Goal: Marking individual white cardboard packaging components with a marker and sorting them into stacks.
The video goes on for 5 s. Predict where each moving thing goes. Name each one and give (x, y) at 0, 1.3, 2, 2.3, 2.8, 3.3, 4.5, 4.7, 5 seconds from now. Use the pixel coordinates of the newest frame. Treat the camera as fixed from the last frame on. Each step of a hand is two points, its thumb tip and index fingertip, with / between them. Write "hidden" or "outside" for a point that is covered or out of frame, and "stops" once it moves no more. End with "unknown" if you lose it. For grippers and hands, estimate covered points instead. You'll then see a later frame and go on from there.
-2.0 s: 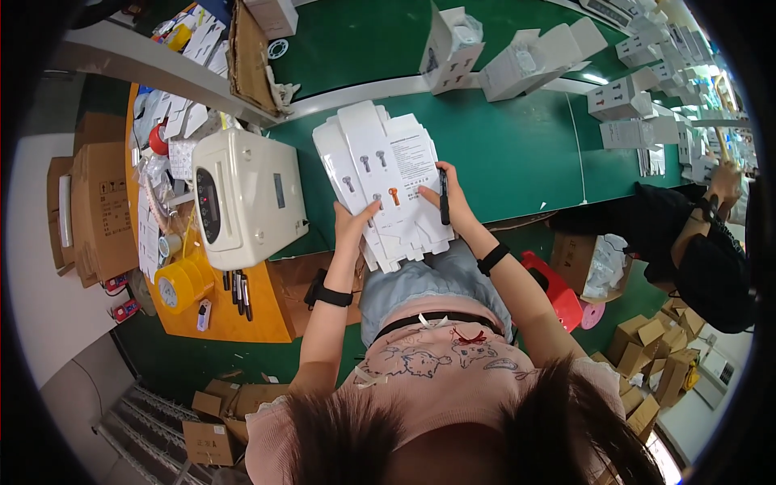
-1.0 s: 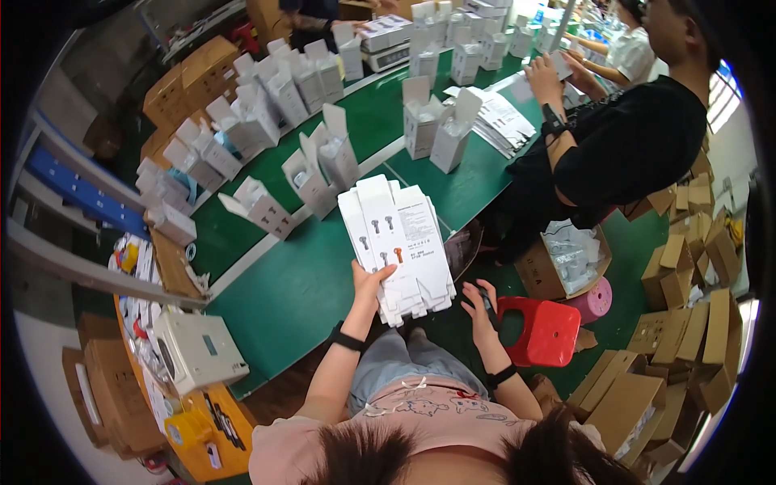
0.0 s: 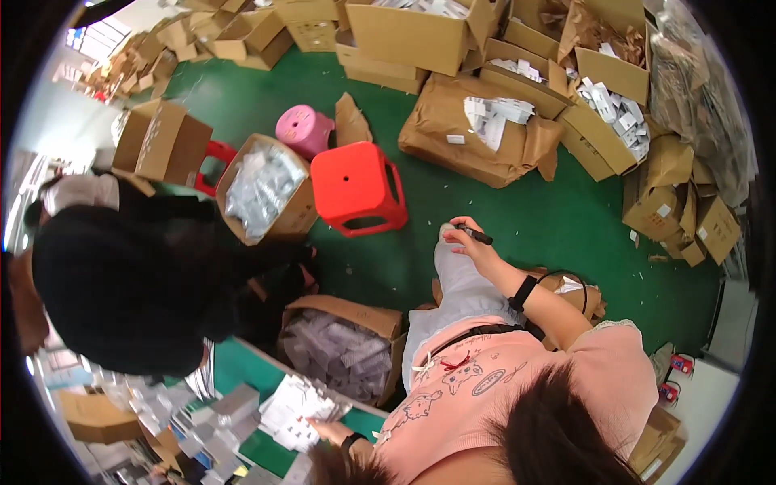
black marker: (475, 234) (495, 149) hidden hidden hidden hidden (296, 431) (288, 444) (297, 452)
thin stack of flat white cartons: hidden (490, 145) (541, 136) (468, 124) (392, 308) (408, 312) (393, 424) stops
left hand: (308, 393)/(308, 390) (391, 248)/(383, 250) (477, 290)/(469, 294) (489, 294)/(484, 299) (417, 351)/(420, 338) (409, 333)/(406, 327) (399, 451)/(397, 456) (391, 474)/outside (374, 468)/(372, 474)
right hand: (454, 230)/(453, 223) (491, 144)/(501, 148) (550, 126)/(550, 128) (488, 112)/(481, 110) (373, 293)/(372, 293) (388, 319)/(398, 316) (306, 445)/(296, 440) (294, 454)/(272, 452) (310, 462)/(285, 459)

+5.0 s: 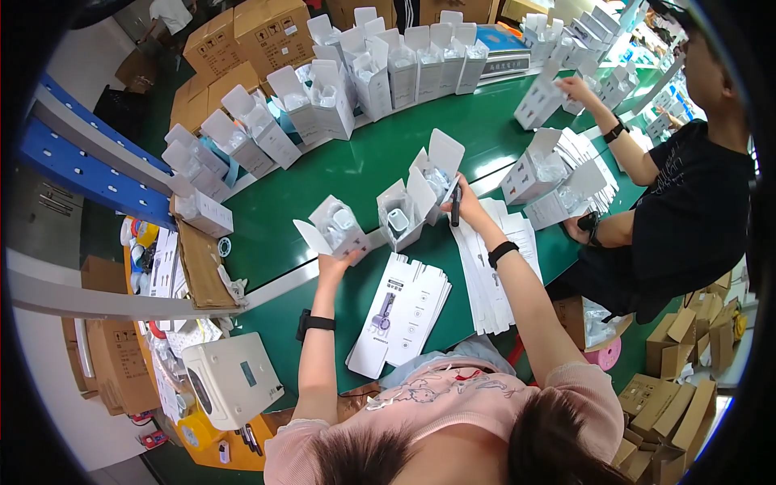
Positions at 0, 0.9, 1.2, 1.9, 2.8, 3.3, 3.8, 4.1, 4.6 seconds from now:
black marker: (456, 204) (478, 239) (439, 317) (488, 314) (434, 298) (424, 295) (418, 294) (438, 312) (423, 334)
thin stack of flat white cartons: (399, 315) (402, 312) (404, 312) (439, 360) (376, 334) (360, 347) stops
open white product box: (338, 230) (383, 227) stops
left hand: (360, 256)/(344, 234) (384, 309)/(363, 282) (396, 334)/(373, 312) (404, 335)/(406, 333) (382, 330)/(359, 322) (402, 352)/(383, 344) stops
right hand: (435, 207)/(450, 171) (464, 229)/(482, 210) (429, 309)/(445, 287) (470, 318)/(463, 303) (402, 299)/(402, 287) (389, 301)/(395, 301) (388, 300)/(395, 302) (401, 319)/(408, 322) (397, 340)/(403, 340)

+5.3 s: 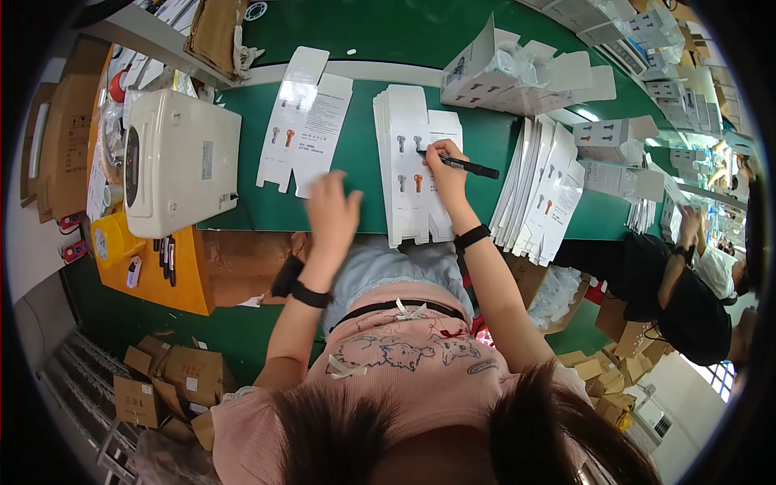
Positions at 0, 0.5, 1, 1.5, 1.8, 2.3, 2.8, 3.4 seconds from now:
black marker: (462, 164) (458, 162) (471, 186) (449, 210) (435, 214) (501, 189) (460, 168) (449, 209)
flat white printed carton: (304, 125) (304, 125) (292, 128) (316, 148) stops
flat white printed carton: (422, 166) (422, 166) (422, 166) (422, 166) (422, 166) (371, 146) (306, 130) (306, 130)
left hand: (356, 195)/(339, 178) (403, 220)/(385, 208) (350, 167)/(324, 143) (391, 218)/(376, 206) (405, 226)/(385, 218) (327, 193)/(320, 187) (381, 207)/(369, 195) (402, 220)/(384, 201)
right hand: (431, 147)/(431, 152) (427, 151)/(428, 155) (444, 161)/(441, 166) (416, 198)/(417, 202) (411, 200)/(412, 202) (474, 164)/(468, 172) (426, 155)/(427, 158) (415, 199)/(416, 203)

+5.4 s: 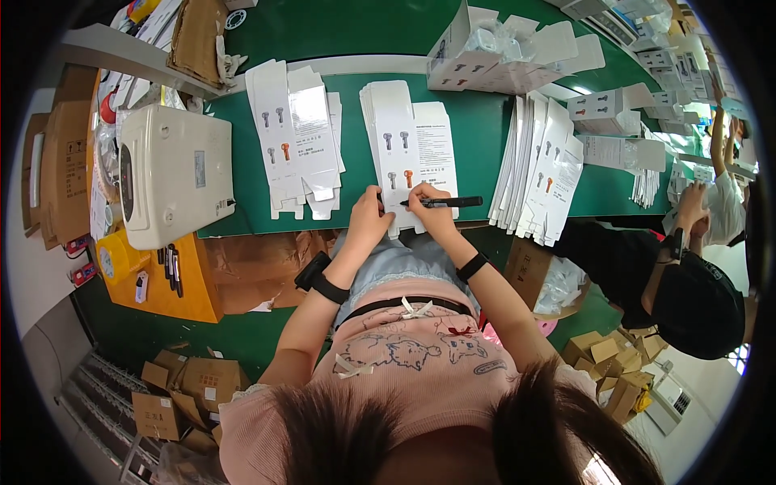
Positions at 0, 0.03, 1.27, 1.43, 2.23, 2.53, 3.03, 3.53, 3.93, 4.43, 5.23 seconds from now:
black marker: (445, 202) (445, 203) (450, 156) (445, 151) (459, 191) (478, 187) (450, 160) (454, 181) (433, 201) (467, 192) (443, 163)
flat white printed carton: hidden hidden (412, 157) (412, 157) (412, 157) (389, 155) (305, 143) (305, 143) (305, 143) (305, 143) hidden
flat white printed carton: hidden hidden hidden hidden hidden hidden (410, 156) (410, 156) (410, 156) (409, 160) (304, 139)
left hand: (393, 215)/(380, 194) (393, 216)/(380, 194) (391, 215)/(380, 191) (394, 213)/(382, 192) (387, 212)/(380, 192) (351, 203)/(348, 190) (354, 204)/(347, 181) (385, 212)/(379, 194) stops
right hand: (411, 194)/(413, 195) (411, 194)/(412, 196) (417, 147)/(418, 151) (414, 146)/(416, 151) (420, 187)/(420, 193) (447, 171)/(444, 179) (415, 148)/(415, 153) (415, 170)/(415, 174) (406, 195)/(408, 198) (437, 181)/(434, 189) (410, 150)/(413, 152)

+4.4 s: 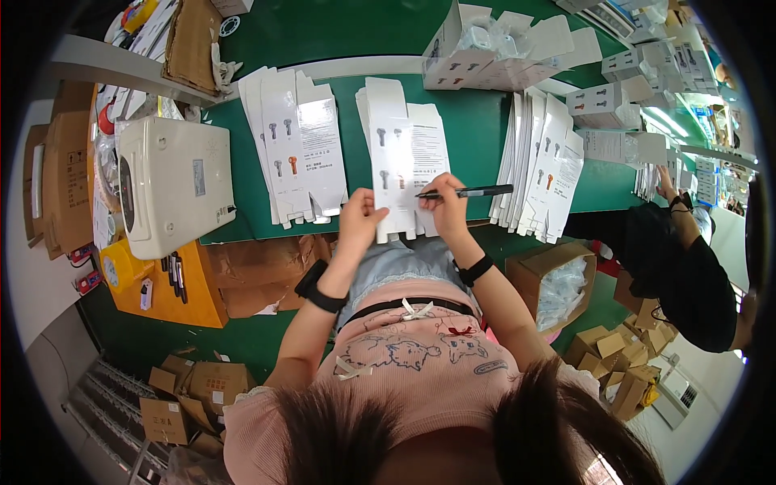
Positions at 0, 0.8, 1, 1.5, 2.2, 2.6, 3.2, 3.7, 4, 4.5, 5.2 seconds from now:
black marker: (467, 192) (442, 163) (453, 174) (431, 206) (489, 168) (449, 153) (604, 212) (596, 32) (594, 23) hidden (528, 35)
flat white printed carton: (407, 161) (299, 146) (299, 146) (299, 146) (299, 146) hidden hidden hidden hidden hidden hidden
flat white printed carton: hidden (408, 158) (408, 158) (408, 158) (359, 154) (319, 148) (322, 139) stops
open white product box: (458, 53) (458, 53) (458, 53) (458, 53) (458, 53) (458, 53) (458, 53) (439, 56) (449, 52) (507, 48) (521, 44)
open white product box: (508, 52) (508, 52) (508, 52) (508, 52) (508, 52) (508, 52) (508, 52) (488, 57) (495, 54) (541, 54) (553, 54)
open white product box: (549, 48) (549, 48) (549, 48) (549, 48) (549, 48) (549, 48) (549, 48) (539, 60) (545, 59) (574, 62) (586, 62)
open white product box: hidden hidden hidden hidden hidden hidden (627, 40) (583, 37) (576, 28) outside (418, 41)
left hand: (383, 211)/(375, 198) (385, 214)/(378, 195) (390, 213)/(383, 195) (382, 214)/(380, 196) (333, 196)/(328, 186) (353, 202)/(339, 178) (415, 108)/(383, 59) (435, 94)/(428, 74) (440, 88)/(435, 80) (475, 84)/(464, 39) (416, 74)/(392, 32)
right hand: (436, 181)/(434, 190) (409, 151)/(412, 153) (413, 163)/(416, 167) (404, 200)/(406, 202) (451, 151)/(448, 159) (413, 147)/(414, 153) (599, 152)/(598, 140) (597, 38)/(607, 39) (587, 28)/(590, 30) unknown

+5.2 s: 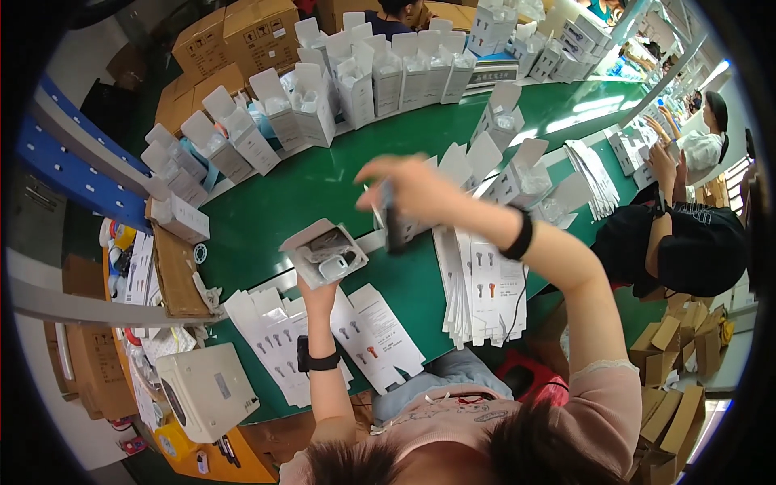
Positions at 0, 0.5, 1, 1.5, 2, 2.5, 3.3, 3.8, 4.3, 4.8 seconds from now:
black marker: (390, 216) (514, 109) (570, 67) (663, 146) (672, 167) (680, 187) (684, 218) (437, 373) (484, 377) (459, 351)
open white product box: (325, 255) (351, 241) stops
open white product box: (500, 119) (492, 125) (511, 79) (570, 133) (581, 136) (581, 150) (557, 170) (259, 305) (306, 237) (316, 242)
open white product box: (181, 218) (181, 218) (177, 215) (181, 202) (190, 177) (200, 161) (197, 183) stops
left hand: (343, 268)/(311, 242) (356, 282)/(328, 254) (193, 224)/(165, 238) (202, 211)/(172, 227) (209, 182)/(180, 192) (219, 171)/(189, 177) (253, 254)/(210, 206) (306, 331)/(265, 303) (330, 262)/(292, 236) (285, 259)/(254, 242)
right hand: (378, 190)/(373, 169) (510, 124)/(515, 125) (553, 80)/(550, 72) (630, 155)/(631, 128) (632, 161)/(632, 142) (639, 166)/(639, 152) (641, 186)/(641, 159) (371, 346)/(359, 328) (456, 356)/(449, 354) (432, 337)/(425, 334)

